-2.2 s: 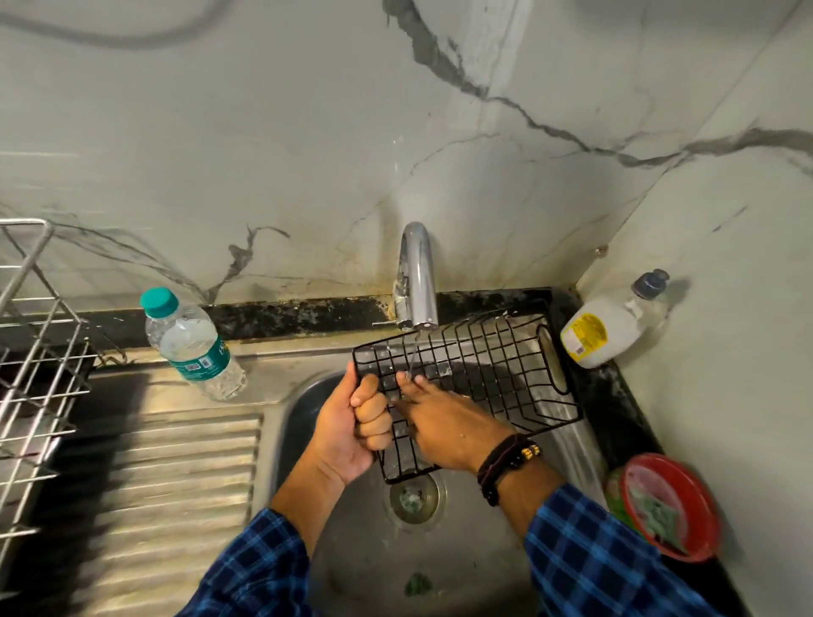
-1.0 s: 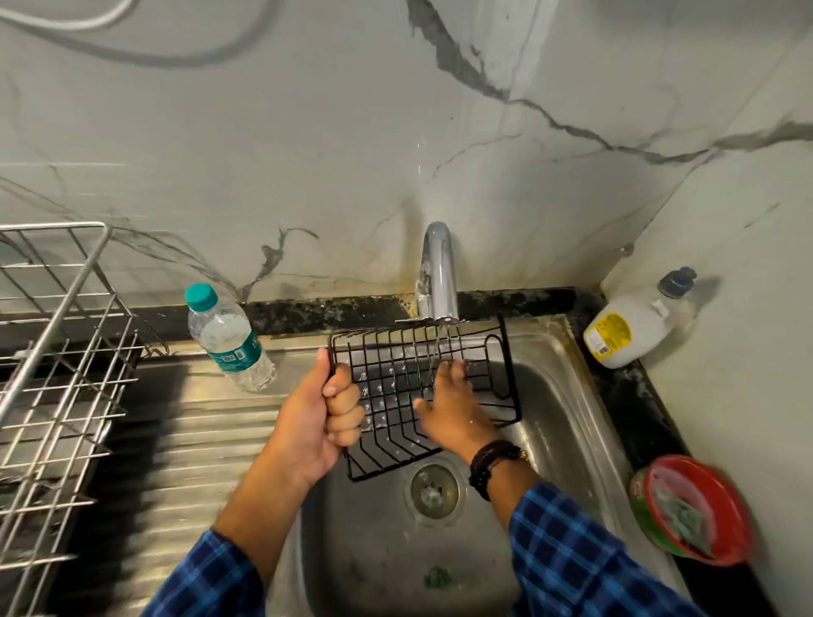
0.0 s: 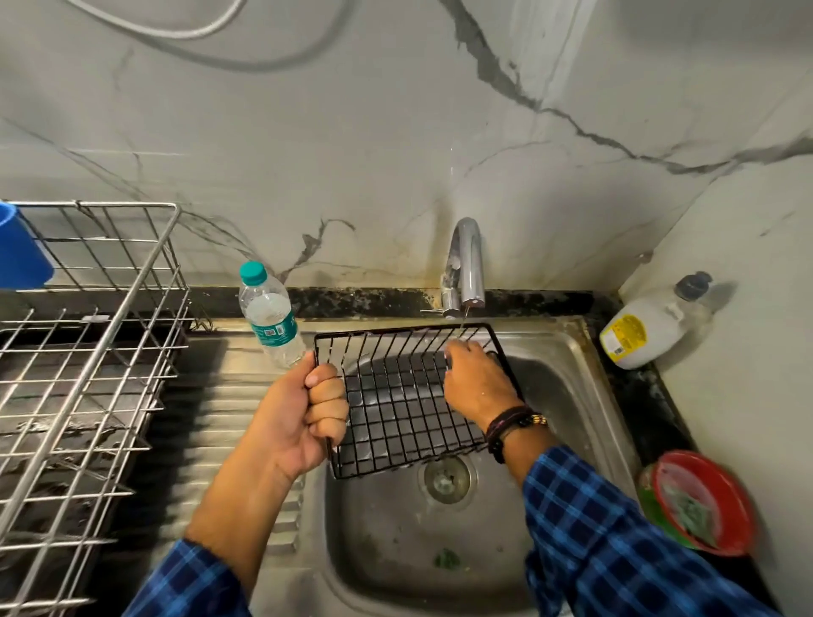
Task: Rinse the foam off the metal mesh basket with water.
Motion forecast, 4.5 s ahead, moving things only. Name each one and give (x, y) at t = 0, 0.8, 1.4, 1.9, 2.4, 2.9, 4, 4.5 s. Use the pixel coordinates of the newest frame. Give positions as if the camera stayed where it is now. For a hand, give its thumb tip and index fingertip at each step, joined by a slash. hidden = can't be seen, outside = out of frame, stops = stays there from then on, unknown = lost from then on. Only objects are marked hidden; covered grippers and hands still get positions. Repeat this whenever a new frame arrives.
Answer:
black wire mesh basket: (413, 399) (416, 416) (428, 387) (448, 377) (466, 382) (461, 386) (407, 349) (413, 347)
left hand: (317, 352)/(310, 385) (308, 368)/(311, 394) (334, 365)/(351, 390) (367, 358)/(364, 359) (408, 343)/(405, 354) (397, 343)/(413, 360) (416, 373)/(396, 356) (412, 364)/(398, 346)
right hand: (452, 373)/(444, 349) (486, 377)/(476, 362) (517, 381)/(503, 362) (533, 370)/(520, 359) (546, 345)/(539, 341) (539, 321)/(535, 338) (485, 353)/(465, 328) (470, 347)/(465, 325)

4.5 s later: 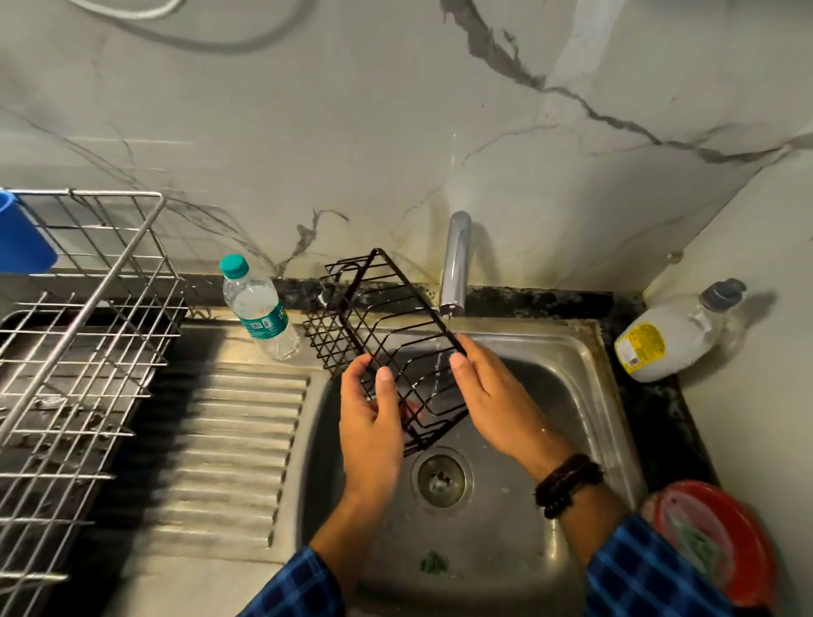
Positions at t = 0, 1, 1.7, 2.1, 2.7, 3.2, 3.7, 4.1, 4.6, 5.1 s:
black wire mesh basket: (391, 350) (407, 374) (427, 385) (432, 418) (431, 448) (431, 437) (428, 417) (431, 402) (396, 339) (419, 346)
left hand: (387, 369)/(376, 349) (443, 420)/(451, 390) (403, 377)/(399, 398) (398, 401)/(400, 427) (393, 421)/(399, 443) (392, 411)/(400, 436) (385, 385)/(399, 406) (392, 389)/(414, 403) (415, 361)/(414, 360) (452, 362)/(447, 362)
right hand: (452, 354)/(453, 328) (454, 359)/(457, 382) (474, 354)/(476, 383) (480, 399)/(496, 375) (443, 359)/(441, 338) (442, 343)/(443, 319) (435, 391)/(426, 345) (448, 437)/(438, 417) (428, 362)/(422, 331) (460, 391)/(456, 335)

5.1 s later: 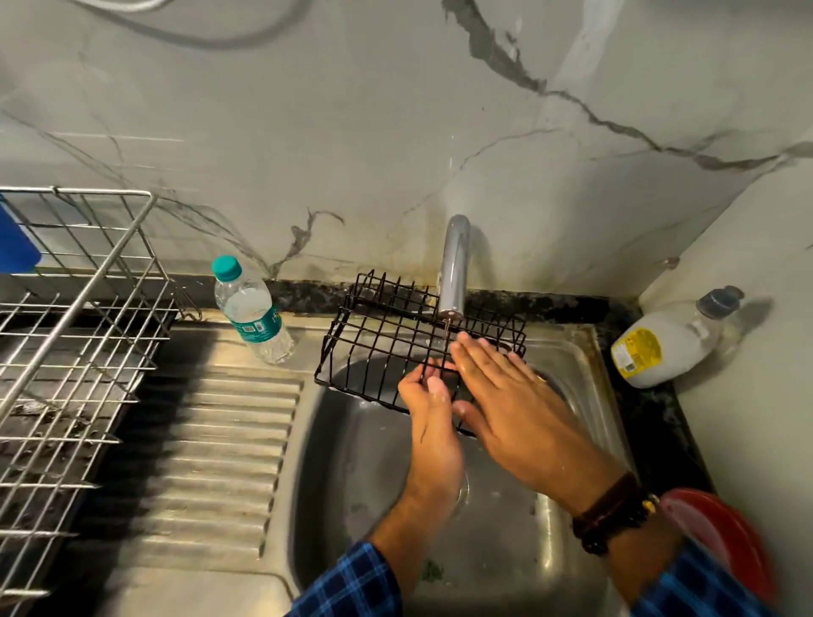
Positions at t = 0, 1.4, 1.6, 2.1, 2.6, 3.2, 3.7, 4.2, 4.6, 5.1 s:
black wire mesh basket: (417, 352) (450, 386) (444, 379) (482, 367) (500, 366) (387, 410) (400, 390) (398, 418) (400, 440) (422, 440)
left hand: (450, 369)/(445, 368) (373, 335)/(367, 345) (363, 319)/(357, 336) (394, 306)/(406, 333) (410, 305)/(422, 333) (296, 375)/(311, 392) (330, 443)/(338, 456) (340, 407)/(357, 443) (338, 384)/(346, 398) (350, 372)/(371, 383)
right hand: (458, 398)/(454, 341) (509, 346)/(478, 334) (500, 310)/(488, 292) (401, 408)/(421, 353) (414, 379)/(428, 335) (485, 323)/(468, 337) (463, 349)/(447, 353) (455, 345)/(446, 361) (463, 356)/(458, 356) (415, 415)/(418, 359)

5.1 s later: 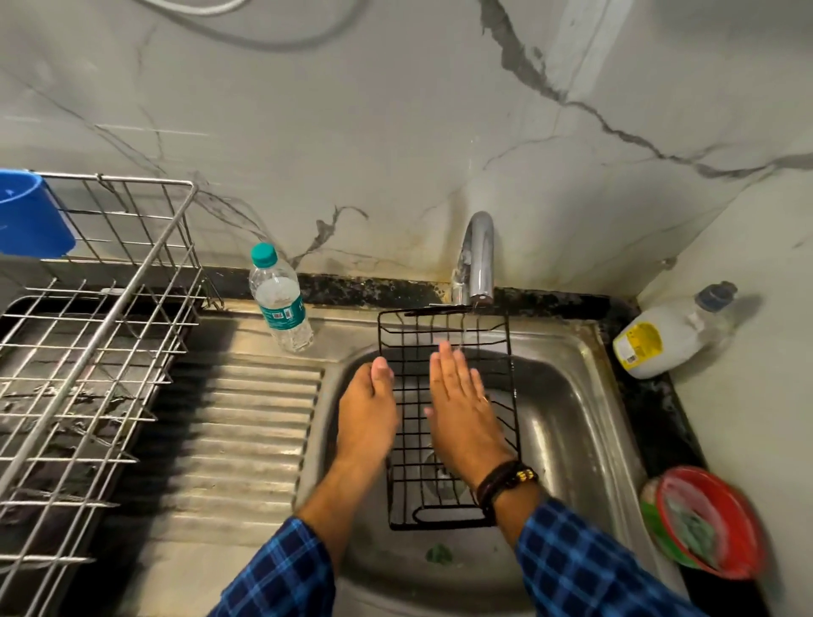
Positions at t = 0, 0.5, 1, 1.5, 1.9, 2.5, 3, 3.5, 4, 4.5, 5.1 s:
black wire mesh basket: (447, 417) (465, 433) (469, 452) (474, 427) (454, 395) (453, 369) (472, 405) (473, 426) (471, 420) (446, 416) (449, 410)
left hand: (380, 354)/(397, 365) (400, 361)/(418, 381) (402, 378)/(418, 393) (402, 361)/(422, 378) (376, 347)/(399, 360) (385, 321)/(406, 333) (400, 344)/(420, 361) (405, 362)/(423, 383) (402, 366)/(428, 377) (388, 360)/(405, 381) (386, 358)/(405, 373)
right hand: (435, 399)/(440, 345) (467, 396)/(441, 365) (463, 413)/(444, 370) (451, 429)/(446, 368) (432, 473)/(451, 478) (425, 435)/(434, 388) (444, 441)/(455, 444) (469, 348)/(463, 339) (415, 318)/(421, 328) (480, 388)/(472, 343) (471, 554)/(462, 498)

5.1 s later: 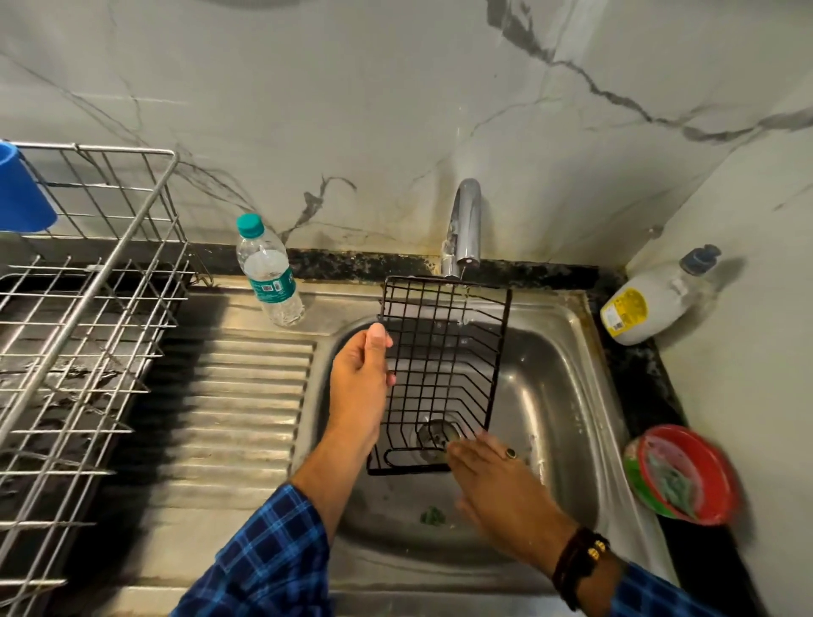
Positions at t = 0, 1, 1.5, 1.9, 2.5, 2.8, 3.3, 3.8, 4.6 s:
black wire mesh basket: (438, 374) (447, 352) (450, 350) (434, 330) (432, 325) (450, 322) (447, 327) (458, 344) (502, 418)
left hand: (375, 325)/(394, 340) (374, 302)/(394, 317) (365, 306)/(390, 331) (353, 347)/(363, 348) (333, 272)/(358, 299) (354, 302)/(368, 296) (356, 309)/(378, 321) (376, 312)/(380, 323) (392, 331)/(391, 325)
right hand: (461, 512)/(453, 461) (488, 389)/(478, 360) (505, 369)/(494, 347) (494, 299)/(480, 293) (473, 300)/(457, 284) (507, 286)/(499, 311) (521, 324)/(525, 290) (526, 299)/(545, 306) (533, 388)/(553, 370)

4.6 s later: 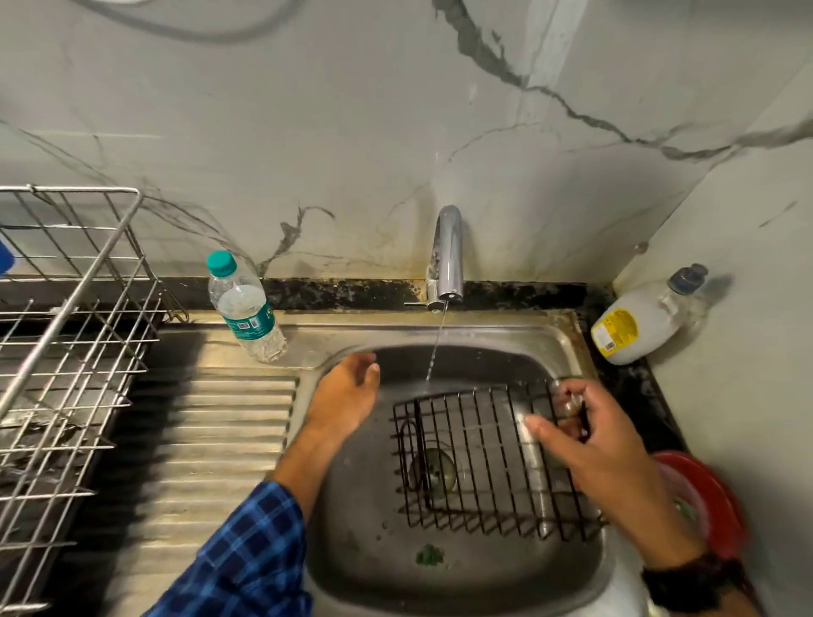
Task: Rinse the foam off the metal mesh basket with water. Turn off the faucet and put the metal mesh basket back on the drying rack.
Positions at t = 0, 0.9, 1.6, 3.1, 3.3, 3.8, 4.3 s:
black wire mesh basket: (495, 458) (482, 510) (478, 503) hidden outside outside outside
left hand: (377, 365)/(377, 357) (431, 297)/(434, 293) (386, 381)/(380, 355) unknown
right hand: (526, 424)/(546, 403) (512, 465)/(533, 451) (507, 453)/(528, 439) unknown

